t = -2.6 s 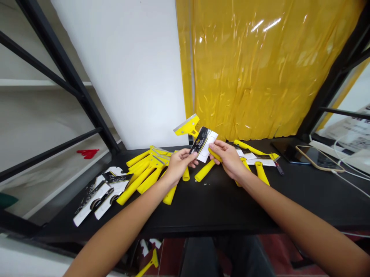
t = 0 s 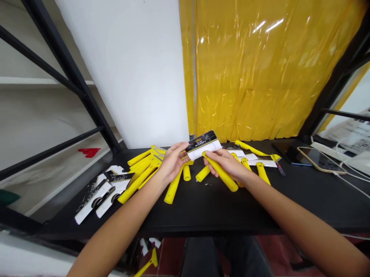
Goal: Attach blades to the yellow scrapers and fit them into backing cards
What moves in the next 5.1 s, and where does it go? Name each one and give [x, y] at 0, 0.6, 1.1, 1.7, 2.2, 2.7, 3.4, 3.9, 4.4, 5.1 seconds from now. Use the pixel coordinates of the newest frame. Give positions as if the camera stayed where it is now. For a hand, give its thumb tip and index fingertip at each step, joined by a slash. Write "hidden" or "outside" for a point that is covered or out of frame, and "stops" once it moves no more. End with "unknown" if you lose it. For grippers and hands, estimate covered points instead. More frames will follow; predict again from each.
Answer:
yellow scraper: [217, 165] [222, 168] [230, 171] [236, 174] stops
black and white backing card: [203, 145] [205, 148] [215, 151] [224, 154] [224, 154] [224, 154] [224, 154] [224, 154] hidden hidden
yellow scraper: hidden hidden hidden hidden [147, 169] [205, 152] [218, 150] [233, 125] [231, 132] [230, 139]
black and white backing card: hidden hidden hidden hidden hidden hidden [99, 200] [179, 140] [192, 140] [193, 145]
left hand: [190, 145]/[188, 145] [183, 143]/[182, 143] [167, 162]/[158, 154] [152, 173]/[156, 160] [157, 163]/[164, 152] [208, 148]/[202, 126] [106, 203]/[106, 183] [175, 139]/[175, 134] [197, 133]/[189, 137] [185, 131]/[185, 146]

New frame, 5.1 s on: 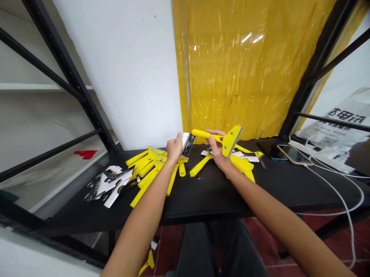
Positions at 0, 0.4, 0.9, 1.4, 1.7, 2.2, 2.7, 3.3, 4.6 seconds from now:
yellow scraper: [217, 138] [218, 137] [214, 138] [205, 142] [208, 140] [195, 137] [197, 139] [188, 144] [217, 158]
black and white backing card: [187, 145] [187, 143] [187, 143] [189, 141] [190, 140] [181, 138] [187, 136] [203, 143] [226, 145]
right hand: [210, 138]/[211, 133] [212, 137]/[212, 130] [207, 139]/[207, 133] [200, 144]/[199, 137] [201, 142]/[200, 134] [212, 133]/[211, 130] [215, 132]/[209, 135] [207, 137]/[199, 135] [226, 138]/[227, 140]

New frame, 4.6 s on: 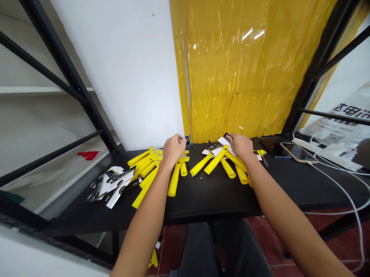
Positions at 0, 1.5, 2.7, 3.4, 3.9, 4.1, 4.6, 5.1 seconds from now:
yellow scraper: [218, 158] [216, 168] stops
black and white backing card: [228, 144] hidden [220, 151] hidden hidden hidden hidden hidden
yellow scraper: [176, 173] [211, 152] [223, 137] [218, 136] [208, 140] [209, 138] [203, 133] [187, 142]
black and white backing card: hidden [111, 179] [195, 153] [196, 145] [190, 145] [192, 143] [189, 138] [194, 144]
black and white backing card: hidden hidden [191, 160] [197, 171] stops
left hand: [183, 140]/[183, 144] [148, 170]/[140, 156] [193, 144]/[190, 145] [188, 137]/[186, 137] [181, 133]/[186, 136] [189, 137]/[191, 137] [186, 135]/[185, 136] [192, 136]/[193, 139]
right hand: [227, 136]/[229, 139] [206, 137]/[209, 141] [231, 123]/[224, 130] [221, 127]/[215, 131] [209, 135]/[207, 135] [212, 132]/[210, 133] [220, 128]/[218, 130] [205, 140]/[206, 142]

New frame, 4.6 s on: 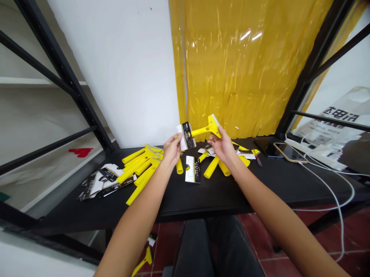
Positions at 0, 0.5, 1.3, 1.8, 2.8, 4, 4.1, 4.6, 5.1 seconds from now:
yellow scraper: [200, 132] [184, 140] [180, 139] [194, 131] [210, 148] [202, 149] stops
black and white backing card: [186, 136] [191, 142] [197, 139] [209, 131] [218, 149] [208, 159] stops
black and white backing card: [193, 169] [193, 169] [193, 169] [193, 169] [190, 148] [194, 140] [180, 131] [166, 129] [173, 133]
yellow scraper: [179, 165] [179, 165] [179, 165] [179, 165] [179, 165] [179, 165] [179, 165] [178, 163] [190, 147]
left hand: [184, 133]/[182, 134] [189, 134]/[190, 137] [194, 138]/[191, 137] [193, 141]/[190, 144] [182, 140]/[182, 141] [195, 138]/[192, 142] [182, 130]/[181, 135] [163, 125]/[167, 126] [165, 127]/[169, 132]
right hand: [217, 128]/[215, 129] [202, 139]/[203, 140] [198, 140]/[199, 143] [212, 132]/[212, 136] [219, 149]/[215, 140] [206, 134]/[204, 139] [196, 140]/[196, 144] [177, 163]/[182, 164] [186, 144]/[190, 145]

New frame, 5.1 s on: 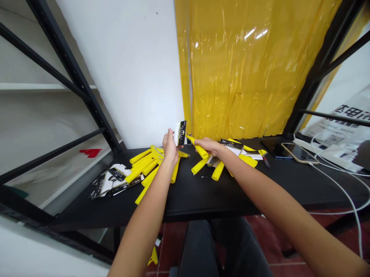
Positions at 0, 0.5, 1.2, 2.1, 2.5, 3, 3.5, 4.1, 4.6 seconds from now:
black and white backing card: [180, 133] [193, 141] [195, 143] [195, 140] [199, 141] [192, 140] [184, 138] [198, 139] [204, 145]
yellow scraper: [198, 147] [216, 132] [226, 133] [220, 138] [217, 140] [207, 137] [199, 141] [197, 139] [191, 143]
left hand: [171, 128]/[175, 133] [188, 135]/[188, 142] [194, 141]/[197, 141] [194, 140]/[192, 140] [194, 140]/[195, 137] [189, 138]/[189, 137] [180, 137]/[180, 137] [197, 137]/[196, 138] [208, 145]/[205, 142]
right hand: [191, 144]/[196, 146] [207, 130]/[210, 134] [217, 127]/[221, 132] unknown

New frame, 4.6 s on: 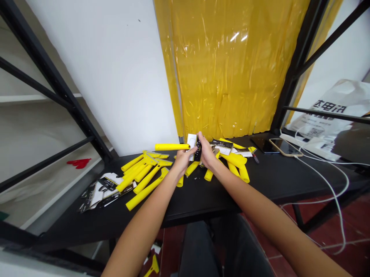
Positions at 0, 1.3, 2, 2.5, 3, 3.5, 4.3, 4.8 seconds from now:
black and white backing card: [194, 147] [198, 143] [224, 142] [220, 144] [224, 147] stops
yellow scraper: [181, 147] [182, 143] [210, 150] [206, 152] [189, 160] stops
yellow scraper: [180, 179] [180, 179] [180, 172] [180, 160] [182, 146] [195, 147] [193, 152] [196, 151]
black and white backing card: hidden hidden hidden hidden hidden hidden [114, 177] [120, 159]
left hand: [198, 147]/[195, 144] [185, 140]/[183, 143] [185, 163]/[181, 161] [185, 155]/[181, 150] [186, 142]/[182, 138] [188, 152]/[188, 145] [115, 175]/[109, 177] [116, 158]/[113, 158]

